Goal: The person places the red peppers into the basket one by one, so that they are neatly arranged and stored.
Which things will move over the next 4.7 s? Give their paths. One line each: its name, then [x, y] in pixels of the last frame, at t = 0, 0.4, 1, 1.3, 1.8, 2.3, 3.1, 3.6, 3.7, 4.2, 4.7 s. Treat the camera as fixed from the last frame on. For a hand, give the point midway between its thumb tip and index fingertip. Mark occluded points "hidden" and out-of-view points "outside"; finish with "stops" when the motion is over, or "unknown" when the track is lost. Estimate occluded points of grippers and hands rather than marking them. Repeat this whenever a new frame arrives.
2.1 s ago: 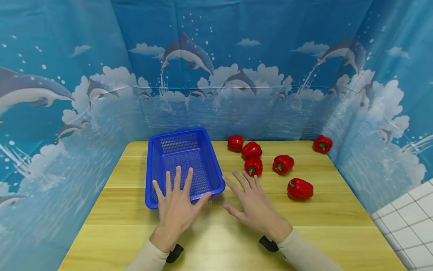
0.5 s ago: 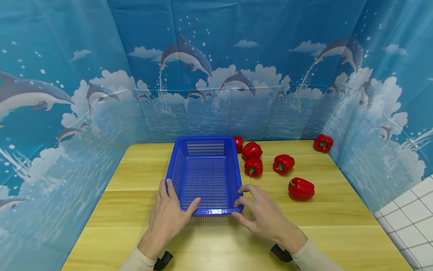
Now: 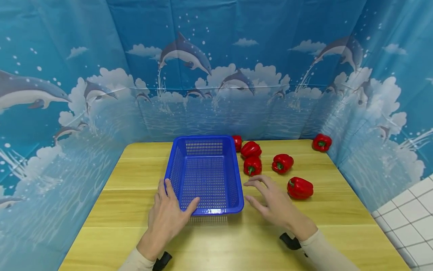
red bell pepper: [300, 188] [300, 188] [298, 188] [296, 188] [278, 173] [249, 152] [211, 143] [199, 148] [197, 150] [189, 155] [187, 154]
right hand: [252, 192] [285, 182] [296, 189] [295, 188] [280, 173] [251, 154] [214, 142] [202, 146] [200, 148] [195, 153] [195, 151]

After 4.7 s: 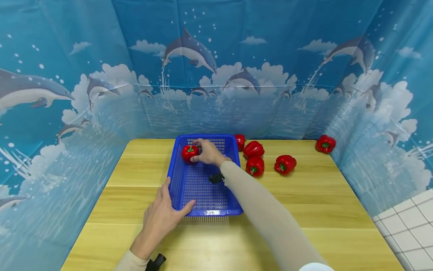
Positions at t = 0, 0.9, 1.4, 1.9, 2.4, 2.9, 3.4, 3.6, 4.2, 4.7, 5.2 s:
red bell pepper: [255, 166] [255, 166] [255, 166] [255, 166] [255, 168] [255, 169] [255, 169] [256, 166] [253, 158] [247, 153] [241, 147]
right hand: [198, 150] [214, 144] [243, 149] [255, 162] [257, 167] [258, 169] [257, 168] [259, 165] [255, 156] [249, 150] [242, 145]

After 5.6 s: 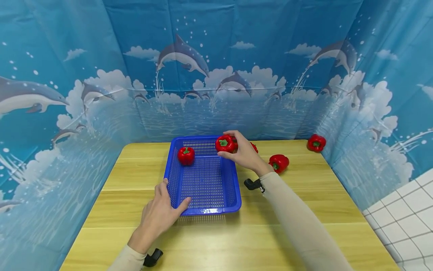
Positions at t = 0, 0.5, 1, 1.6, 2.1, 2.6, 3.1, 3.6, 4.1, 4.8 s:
red bell pepper: [226, 145] [216, 143] [207, 143] [203, 147] [203, 150] [202, 154] stops
right hand: [228, 143] [219, 141] [210, 140] [207, 142] [207, 147] [206, 151] [209, 151] [208, 146] [216, 143] [243, 144]

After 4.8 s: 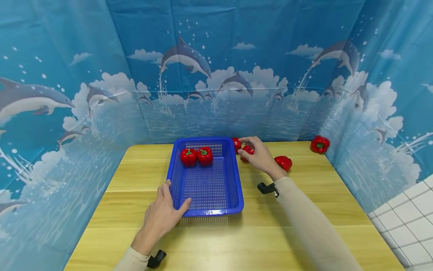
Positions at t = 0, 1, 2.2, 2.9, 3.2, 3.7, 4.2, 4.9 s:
red bell pepper: [283, 164] [279, 166] [274, 167] [263, 166] [259, 163] [250, 160] [233, 153] [205, 152]
right hand: [245, 145] [278, 165] [276, 165] [267, 165] [262, 163] [252, 160] [236, 153] [208, 152]

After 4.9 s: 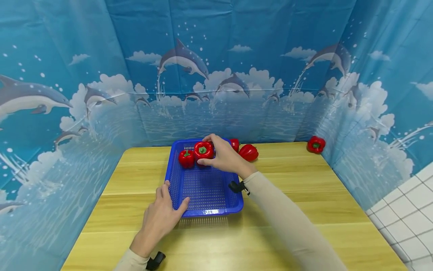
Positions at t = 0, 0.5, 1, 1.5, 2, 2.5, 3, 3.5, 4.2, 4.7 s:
red bell pepper: [204, 151] [191, 158] [187, 165] [186, 168] [185, 171] stops
right hand: [207, 151] [194, 160] [192, 165] [191, 168] [192, 168] [193, 167] [202, 157] [214, 152] [242, 145] [254, 145]

